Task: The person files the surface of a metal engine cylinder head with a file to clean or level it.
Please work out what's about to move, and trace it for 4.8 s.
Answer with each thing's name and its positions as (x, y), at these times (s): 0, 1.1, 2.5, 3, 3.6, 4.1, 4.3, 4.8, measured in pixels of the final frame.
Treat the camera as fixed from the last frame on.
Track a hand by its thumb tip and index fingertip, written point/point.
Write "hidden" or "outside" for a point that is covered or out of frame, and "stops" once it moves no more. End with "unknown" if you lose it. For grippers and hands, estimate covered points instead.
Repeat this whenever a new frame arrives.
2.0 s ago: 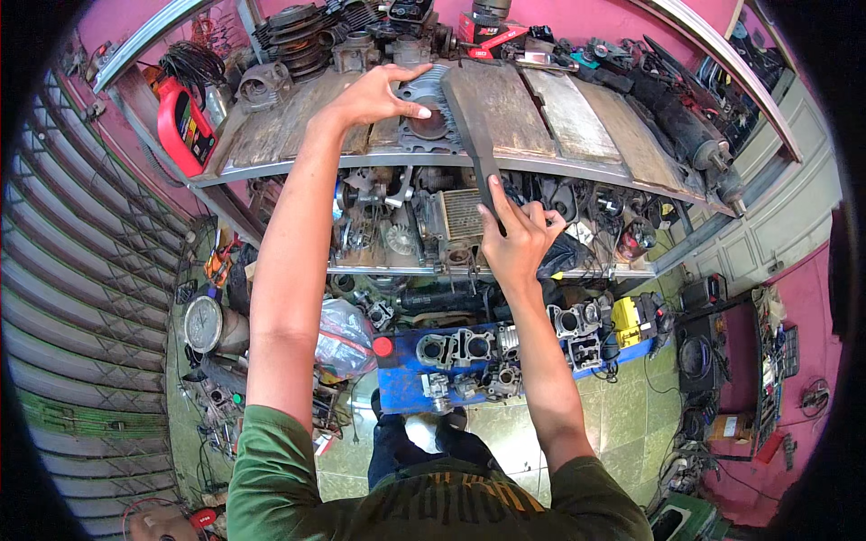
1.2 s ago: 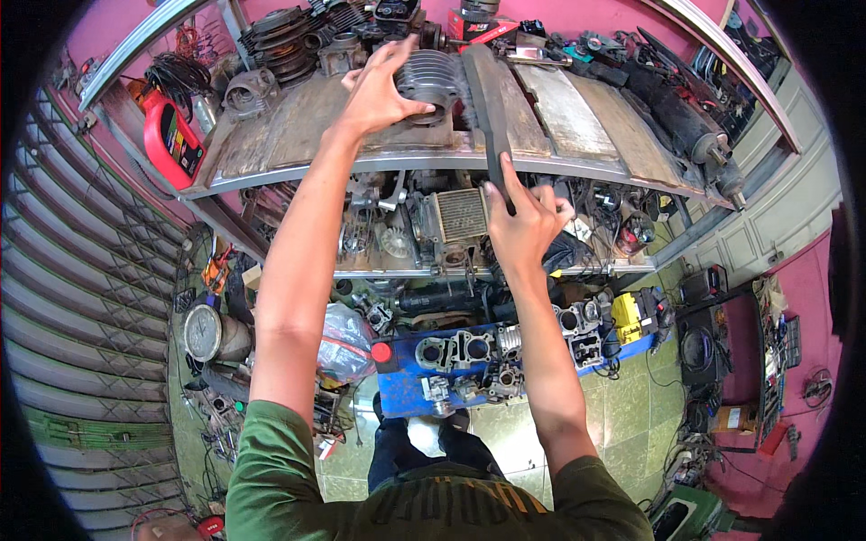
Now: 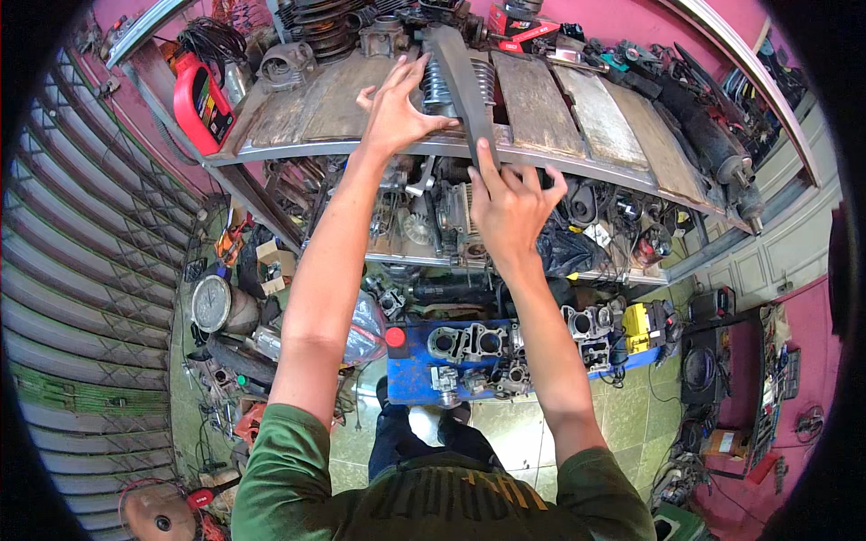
finned metal engine cylinder: (452, 87) (452, 87) (454, 91) (457, 90) (458, 89) (459, 92) (460, 94) (475, 98)
long dark wire brush: (471, 105) (484, 101) (510, 128) (530, 128) (501, 111) (509, 137) (508, 138) (525, 149)
left hand: (455, 127)/(425, 55) (456, 127)/(430, 57) (452, 129)/(426, 58) (454, 127)/(428, 56) (456, 129)/(430, 58) (454, 116)/(436, 53) (454, 115)/(445, 57) (458, 117)/(472, 72)
right hand: (477, 175)/(481, 140) (489, 171)/(500, 139) (496, 192)/(515, 168) (517, 180)/(533, 162) (489, 181)/(503, 152) (492, 208)/(506, 181) (494, 209)/(507, 183) (514, 213)/(530, 187)

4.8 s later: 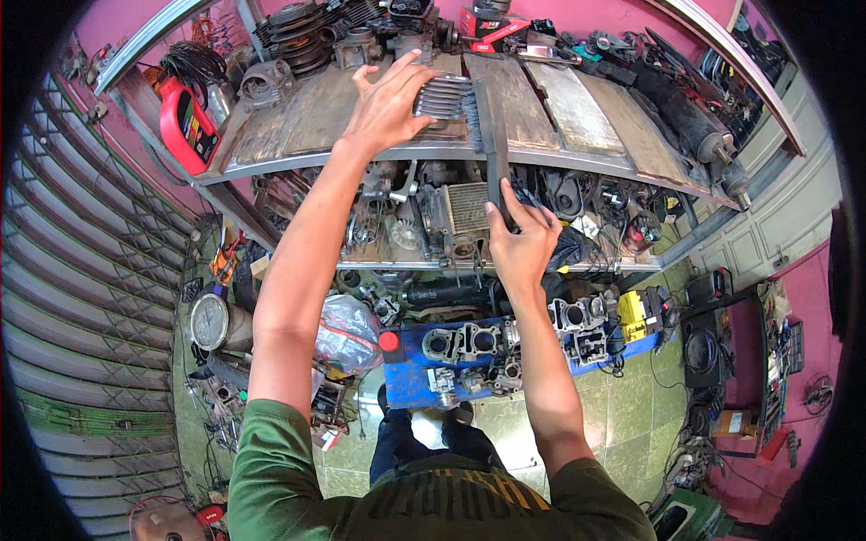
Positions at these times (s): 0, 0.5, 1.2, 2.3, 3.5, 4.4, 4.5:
finned metal engine cylinder: (442, 101) (427, 99) (420, 103) (431, 91) (420, 94) stops
long dark wire brush: (494, 146) (486, 141) (483, 127) (473, 115) (456, 102) (454, 124) (453, 124)
left hand: (428, 122)/(437, 76) (416, 129)/(415, 84) (424, 129)/(402, 79) (425, 130)/(428, 70) (403, 129)/(409, 76) (416, 143)/(408, 77) (420, 140)/(405, 74)
right hand: (489, 210)/(502, 183) (490, 201)/(500, 177) (497, 189)/(505, 165) (471, 174)/(483, 148) (456, 163)/(465, 132) (455, 188)/(464, 160) (454, 191)/(462, 163)

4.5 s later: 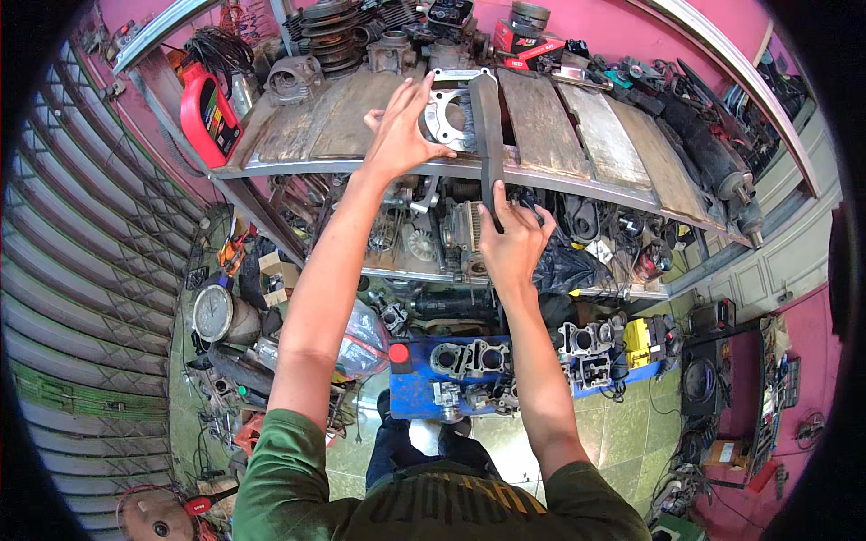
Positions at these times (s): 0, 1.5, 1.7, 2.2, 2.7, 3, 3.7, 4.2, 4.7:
long dark wire brush: (490, 143) (482, 151) (495, 137) (502, 133) (499, 156) (516, 127) (512, 141) (488, 148) (488, 166)
left hand: (453, 154)/(445, 85) (447, 152)/(446, 88) (446, 153)/(447, 89) (453, 151)/(454, 87) (451, 149)/(453, 85) (448, 152)/(451, 88) (451, 152)/(453, 89) (450, 153)/(446, 91) (447, 125)/(443, 91)
right hand: (484, 212)/(495, 184) (491, 215)/(499, 187) (494, 210)/(504, 182) (501, 205)/(512, 178) (500, 216)/(509, 192) (511, 194)/(523, 169) (500, 213)/(515, 192) (492, 214)/(500, 191) (488, 232)/(498, 208)

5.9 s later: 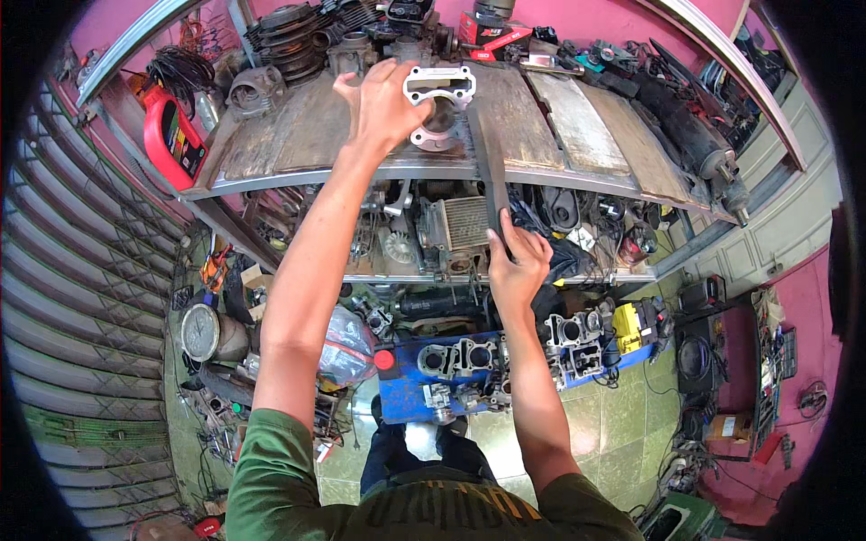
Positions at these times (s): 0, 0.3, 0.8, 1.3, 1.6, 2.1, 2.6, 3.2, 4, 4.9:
long dark wire brush: (491, 165) (503, 152) (471, 84) (465, 88) (471, 90) (475, 114) (452, 140) (443, 183) (450, 177) (485, 167)
left hand: (425, 101)/(414, 65) (423, 104)/(413, 68) (419, 90)/(402, 59) (422, 96)/(407, 62) (419, 102)/(402, 64) (414, 124)/(402, 66) (419, 134)/(406, 79) (406, 143)/(392, 84) (418, 143)/(404, 84) (419, 131)/(405, 77)
right hand: (490, 235)/(502, 210) (498, 219)/(512, 195) (479, 143)/(486, 120) (477, 148)/(484, 124) (481, 152)/(490, 127) (486, 186)/(498, 157) (458, 221)/(464, 186) (446, 253)/(453, 224) (459, 248)/(465, 220) (483, 237)/(494, 209)

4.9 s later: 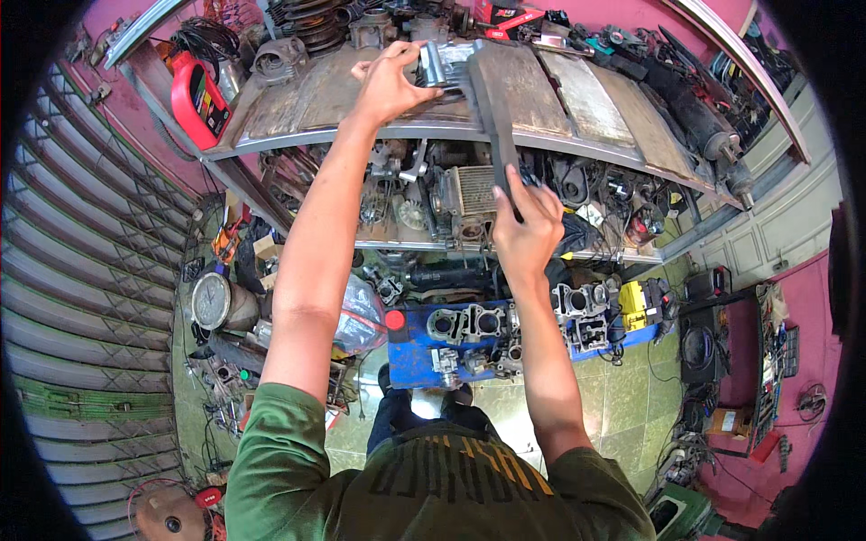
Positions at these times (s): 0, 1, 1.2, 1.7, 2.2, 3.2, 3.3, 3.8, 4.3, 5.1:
finned metal engine cylinder: (449, 68) (458, 72) (452, 70) (442, 69) (447, 65) (458, 70) (458, 71) (458, 71) (453, 81) (321, 96)
long dark wire brush: (498, 126) (509, 91) (479, 133) (479, 120) (539, 103) (534, 86) (534, 87) hidden hidden (534, 85)
left hand: (437, 96)/(425, 47) (444, 95)/(434, 47) (438, 96)/(426, 48) (434, 97)/(419, 51) (436, 94)/(416, 48) (442, 98)/(430, 51) (441, 98)/(430, 50) (436, 101)/(430, 42) (423, 111)/(425, 57) (301, 123)/(298, 80)
right hand: (495, 190)/(506, 163) (501, 163)/(512, 136) (475, 197)/(487, 172) (481, 186)/(494, 158) (531, 164)/(543, 144) (537, 109)/(548, 97) (531, 102)/(546, 84) (483, 104)/(480, 42) (481, 108)/(475, 58) (351, 110)/(337, 72)

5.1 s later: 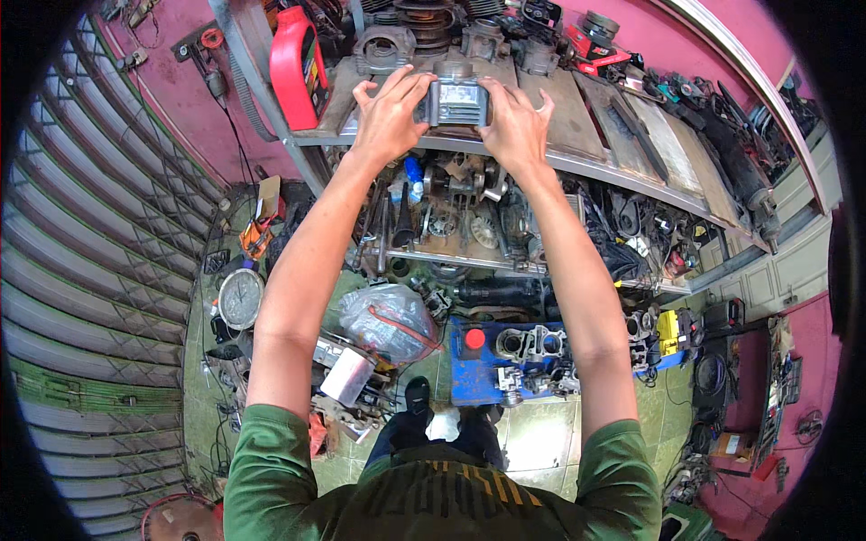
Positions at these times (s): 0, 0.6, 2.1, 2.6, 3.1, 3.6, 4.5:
finned metal engine cylinder: (457, 101) (438, 97) (445, 85) (446, 76) stops
left hand: (423, 124)/(437, 78) (405, 117)/(414, 71) (420, 90)/(429, 54) (422, 77)/(429, 57) (420, 71)/(425, 51) (423, 63)/(425, 42) (421, 56)/(426, 33)
right hand: (484, 124)/(484, 82) (462, 120)/(459, 79) (474, 89)/(457, 55) (472, 78)/(463, 57) (465, 65)/(458, 48) (465, 61)/(457, 44) (468, 74)/(468, 46)

